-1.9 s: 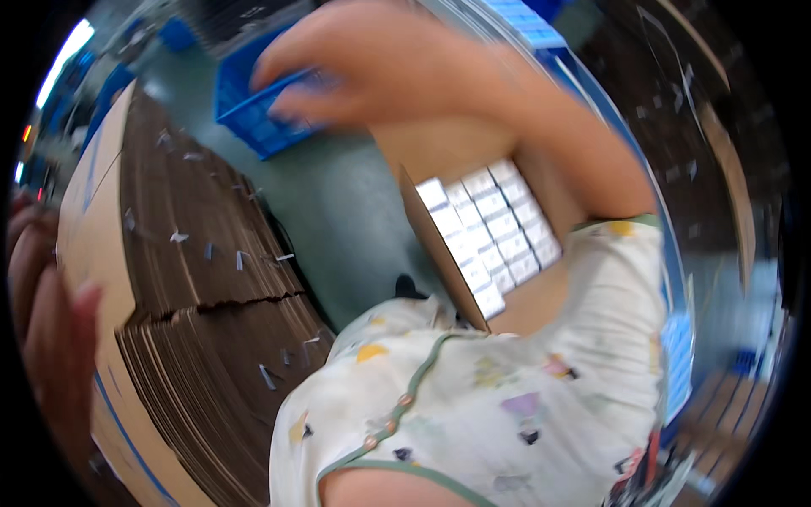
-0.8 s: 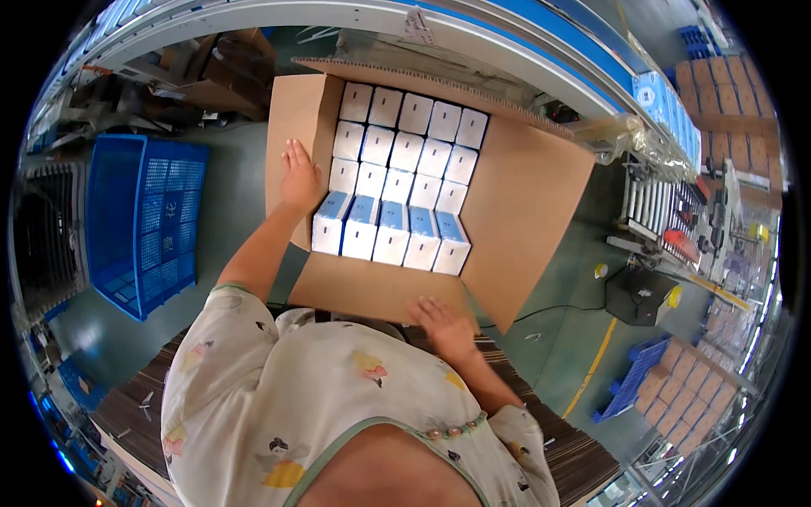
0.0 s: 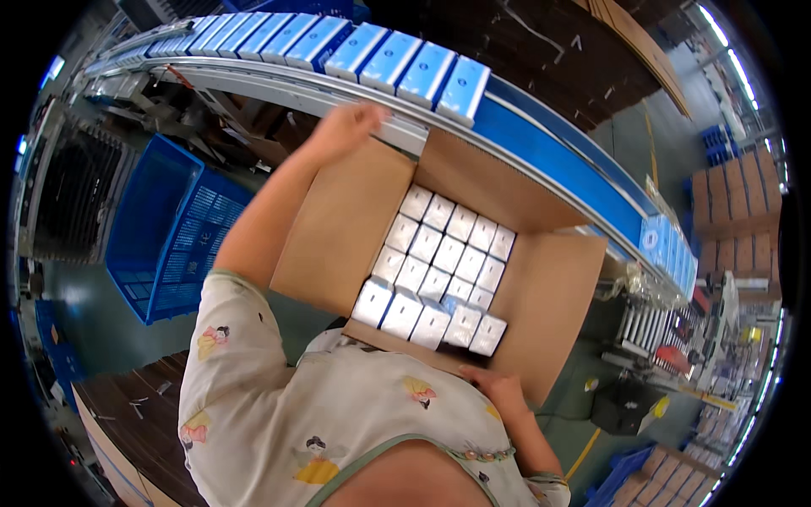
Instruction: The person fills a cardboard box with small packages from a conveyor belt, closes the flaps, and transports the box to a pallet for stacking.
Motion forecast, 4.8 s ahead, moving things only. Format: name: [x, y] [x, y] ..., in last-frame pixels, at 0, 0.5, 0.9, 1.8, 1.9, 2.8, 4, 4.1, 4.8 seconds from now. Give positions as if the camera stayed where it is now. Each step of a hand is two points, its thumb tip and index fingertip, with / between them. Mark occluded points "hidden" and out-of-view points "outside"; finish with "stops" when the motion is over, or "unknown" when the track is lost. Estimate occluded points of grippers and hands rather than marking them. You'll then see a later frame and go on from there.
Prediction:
row of five blue tissue packs: [390, 61] [422, 78] [456, 91] [438, 289] stops
row of five blue tissue packs: [234, 33] [234, 33] [234, 33] hidden hidden [481, 102] [460, 258] [463, 262] [459, 250]
row of five blue tissue packs: hidden hidden hidden hidden hidden [246, 27] [246, 27] [246, 27] [341, 53]
left hand: [377, 121]/[377, 123] [366, 50]/[344, 36] [401, 74]/[373, 46] [418, 250]/[396, 244] [427, 247]/[415, 248] [402, 58]/[381, 49] [444, 211]/[445, 197] [422, 168]/[426, 159] [292, 25]/[281, 33]
right hand: [476, 386]/[466, 370] [525, 133]/[545, 119] [512, 122]/[532, 116] [476, 275]/[488, 282] [467, 257]/[472, 267] [536, 126]/[544, 126] [476, 245]/[479, 252] [478, 244]/[482, 252] [519, 169]/[520, 160]

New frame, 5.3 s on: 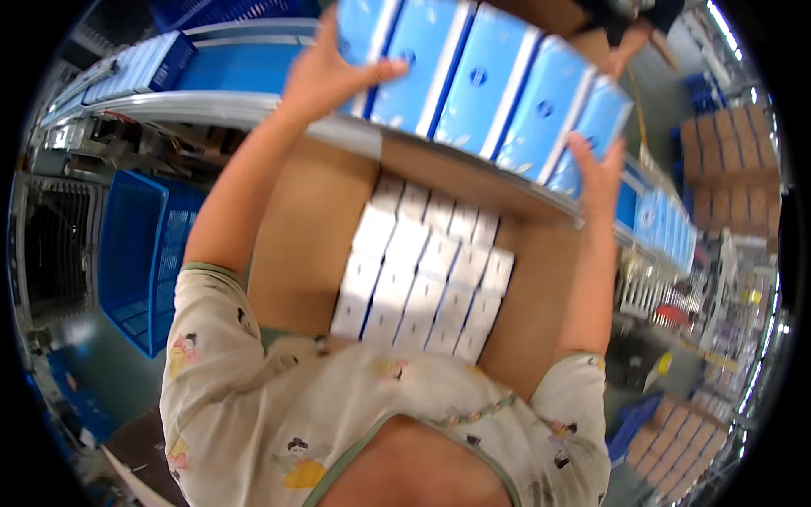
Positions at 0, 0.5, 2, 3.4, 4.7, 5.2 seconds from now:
cardboard box filled with tissue packs: [424, 266] [424, 266] [402, 263] [461, 296] [591, 351] [638, 292]
row of five blue tissue packs: [482, 82] [458, 233] hidden hidden hidden hidden
left hand: [403, 78]/[345, 25] [397, 239]/[401, 184] [380, 234]/[387, 210] [462, 230]/[445, 221] [625, 305]/[608, 301] [665, 257]/[652, 256]
right hand: [571, 138]/[591, 120] [476, 276]/[505, 230] [464, 299]/[492, 280] [513, 328]/[530, 313] [623, 393]/[616, 383] [667, 319]/[660, 311]

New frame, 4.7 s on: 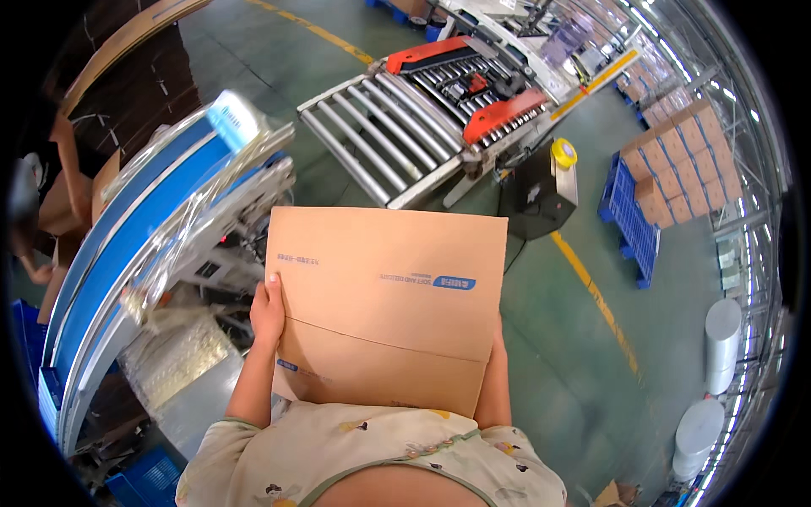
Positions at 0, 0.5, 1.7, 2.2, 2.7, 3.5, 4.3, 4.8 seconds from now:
cardboard box filled with tissue packs: [384, 311] [407, 150] [434, 58] [356, 92] stops
left hand: [274, 276]/[275, 287] [328, 127]/[324, 146] [376, 69]/[365, 73] [386, 215]/[384, 219] [542, 219]/[539, 221] [618, 203]/[615, 200] [601, 154]/[594, 153] [585, 97]/[580, 99]
right hand: [493, 296]/[473, 293] [477, 137]/[462, 142] [423, 67]/[411, 74] [535, 350]/[529, 353] [564, 325]/[557, 326] [628, 308]/[626, 311] [634, 188]/[632, 190] [614, 149]/[612, 150]

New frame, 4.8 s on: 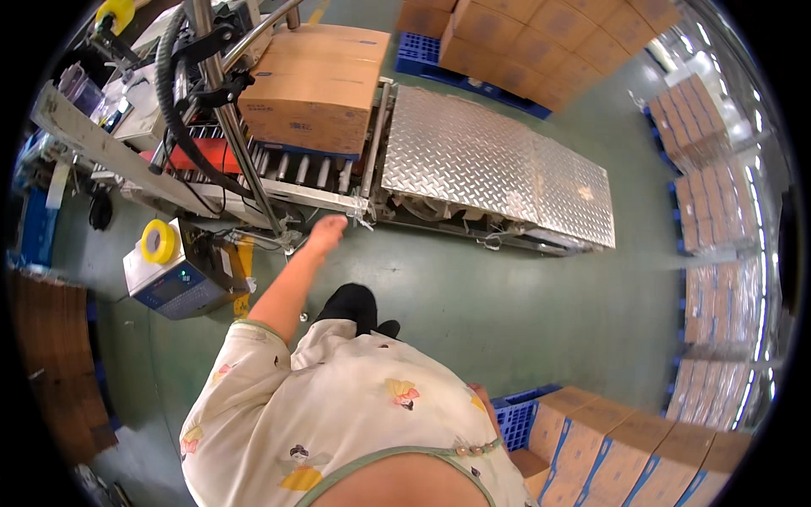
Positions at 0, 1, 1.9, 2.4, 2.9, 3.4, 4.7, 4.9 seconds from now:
cardboard box filled with tissue packs: [310, 89] [387, 131] [498, 228] [554, 426] [534, 501] outside [532, 505] [532, 505]
left hand: [345, 221]/[344, 220] [316, 166]/[330, 162] [456, 196]/[460, 208] [566, 341]/[560, 352] [574, 442]/[567, 452] [565, 474]/[556, 480] [533, 438]/[530, 432] [532, 438]/[530, 432]
right hand: [462, 387]/[458, 386] [471, 100]/[470, 108] [596, 264]/[590, 266] [559, 500]/[559, 495] outside outside [442, 434]/[435, 432] [455, 416]/[453, 413]

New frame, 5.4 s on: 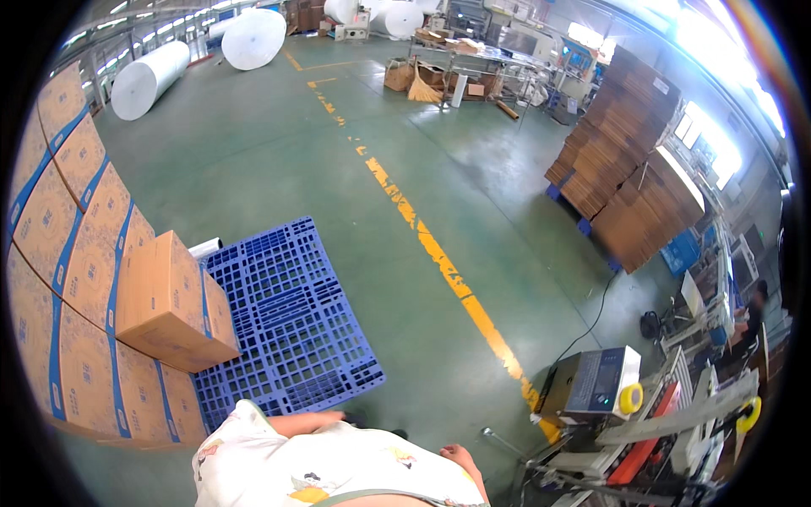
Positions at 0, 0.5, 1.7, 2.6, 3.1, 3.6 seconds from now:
empty folding cardboard box: hidden hidden [693, 180] [702, 193] [718, 187] [739, 241]
left hand: [348, 427]/[344, 423] [425, 274]/[421, 278] [675, 213]/[673, 212] [696, 206]/[697, 205] [728, 183]/[730, 179] [726, 255]/[731, 257]
right hand: [440, 449]/[444, 448] [542, 400]/[539, 404] [675, 306]/[672, 310] [708, 218]/[707, 209] [733, 201]/[733, 197] unknown

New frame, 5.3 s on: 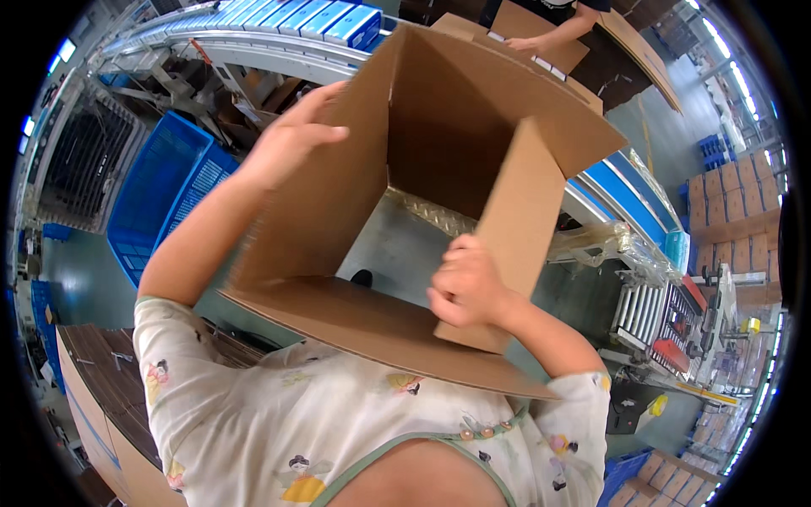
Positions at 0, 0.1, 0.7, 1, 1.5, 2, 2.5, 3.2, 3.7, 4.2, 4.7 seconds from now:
empty folding cardboard box: [418, 215] [433, 218] [485, 219] [477, 218] [508, 233] [478, 212] [407, 225] [455, 220] [421, 213] [418, 239] [435, 226]
left hand: [345, 128]/[356, 88] [383, 132]/[393, 89] [399, 162]/[399, 151] [397, 212]/[389, 176] [372, 189]/[395, 194] [304, 216]/[313, 209] [344, 346]/[394, 333] [376, 269]/[394, 235] [348, 184]/[330, 156] [361, 201]/[360, 186] [367, 201]/[361, 181]
right hand: [443, 295]/[464, 302] [426, 293]/[442, 297] [511, 236]/[523, 248] [622, 102]/[628, 118] [582, 250]/[596, 234] [591, 258]/[584, 251] [458, 307]/[437, 311] [546, 249]/[552, 245] [544, 243]/[546, 246] [504, 287]/[497, 292] [435, 356]/[433, 327]

